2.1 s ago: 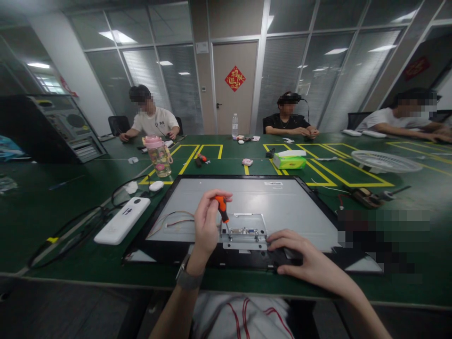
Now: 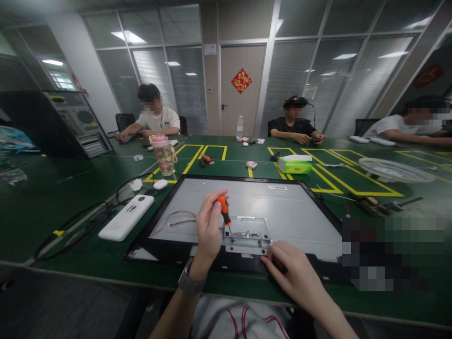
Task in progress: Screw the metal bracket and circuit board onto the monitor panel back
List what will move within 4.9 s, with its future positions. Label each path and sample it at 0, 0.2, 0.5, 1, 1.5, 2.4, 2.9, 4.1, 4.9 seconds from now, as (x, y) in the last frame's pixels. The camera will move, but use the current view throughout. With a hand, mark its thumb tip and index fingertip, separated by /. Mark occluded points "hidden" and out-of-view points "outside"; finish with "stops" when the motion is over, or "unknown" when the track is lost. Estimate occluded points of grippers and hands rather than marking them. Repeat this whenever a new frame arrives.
left hand: (217, 202)/(226, 194) (217, 202)/(226, 193) (220, 203)/(228, 195) (219, 203)/(227, 194) (228, 206)/(231, 197) (230, 207)/(232, 199) (231, 209)/(232, 206) (232, 208)/(234, 205) (224, 207)/(227, 201)
right hand: (264, 256)/(271, 267) (266, 256)/(271, 268) (265, 257)/(271, 268) (266, 256)/(272, 268) (266, 255)/(271, 267) (265, 255)/(270, 265) (267, 254)/(269, 264) (264, 257)/(272, 266) (261, 243)/(263, 223)

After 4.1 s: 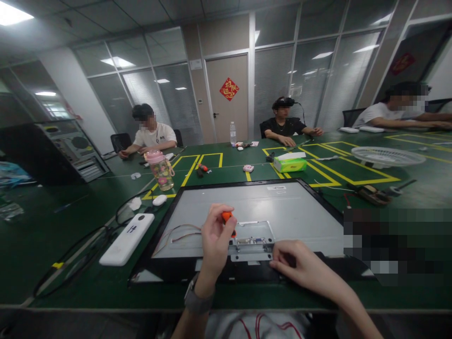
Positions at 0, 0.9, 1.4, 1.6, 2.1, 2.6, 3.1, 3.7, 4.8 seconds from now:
left hand: (231, 216)/(233, 212) (223, 215)/(226, 209) (219, 211)/(219, 204) (216, 211)/(221, 202) (221, 211)/(224, 203) (225, 213)/(223, 206) (217, 211)/(222, 204) (222, 213)/(222, 206) (212, 212)/(220, 205)
right hand: (271, 262)/(281, 270) (266, 247)/(266, 226) (268, 245)/(267, 229) (268, 246)/(268, 229) (268, 245)/(267, 229) (268, 245)/(267, 229) (268, 245)/(267, 229) (268, 245)/(267, 230) (269, 242)/(268, 234)

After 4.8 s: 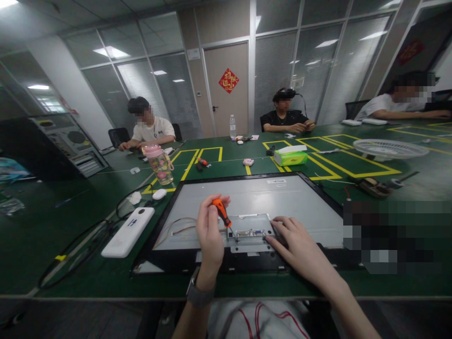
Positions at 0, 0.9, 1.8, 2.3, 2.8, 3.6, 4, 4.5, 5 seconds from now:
left hand: (212, 205)/(219, 198) (224, 208)/(223, 203) (223, 207)/(223, 201) (224, 207)/(225, 202) (218, 207)/(225, 200) (218, 207)/(220, 199) (214, 207)/(220, 204) (220, 205)/(218, 207) (214, 205)/(220, 200)

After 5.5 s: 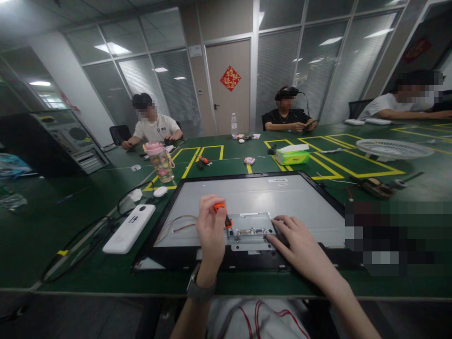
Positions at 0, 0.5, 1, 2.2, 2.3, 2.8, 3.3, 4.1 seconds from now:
left hand: (221, 206)/(224, 203) (218, 206)/(224, 200) (219, 205)/(220, 206) (211, 203)/(221, 196) (215, 202)/(220, 195) (211, 203)/(218, 194) (207, 202)/(214, 195) (220, 204)/(220, 203)

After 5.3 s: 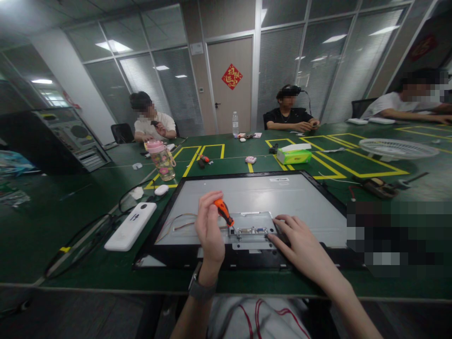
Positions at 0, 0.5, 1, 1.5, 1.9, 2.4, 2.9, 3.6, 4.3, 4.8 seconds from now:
left hand: (212, 204)/(221, 197) (216, 205)/(224, 201) (225, 206)/(225, 203) (208, 203)/(218, 200) (206, 203)/(216, 197) (205, 203)/(215, 197) (207, 205)/(216, 198) (219, 204)/(225, 197) (224, 201)/(219, 196) (214, 201)/(206, 199)

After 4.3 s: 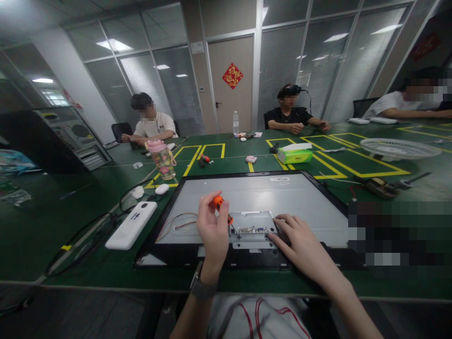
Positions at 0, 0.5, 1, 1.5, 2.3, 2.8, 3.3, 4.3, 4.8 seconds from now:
left hand: (224, 201)/(220, 195) (214, 200)/(206, 198) (212, 203)/(214, 199) (212, 203)/(221, 198) (215, 203)/(225, 198) (214, 204)/(225, 197) (214, 204)/(224, 197) (209, 205)/(221, 196) (217, 202)/(214, 190)

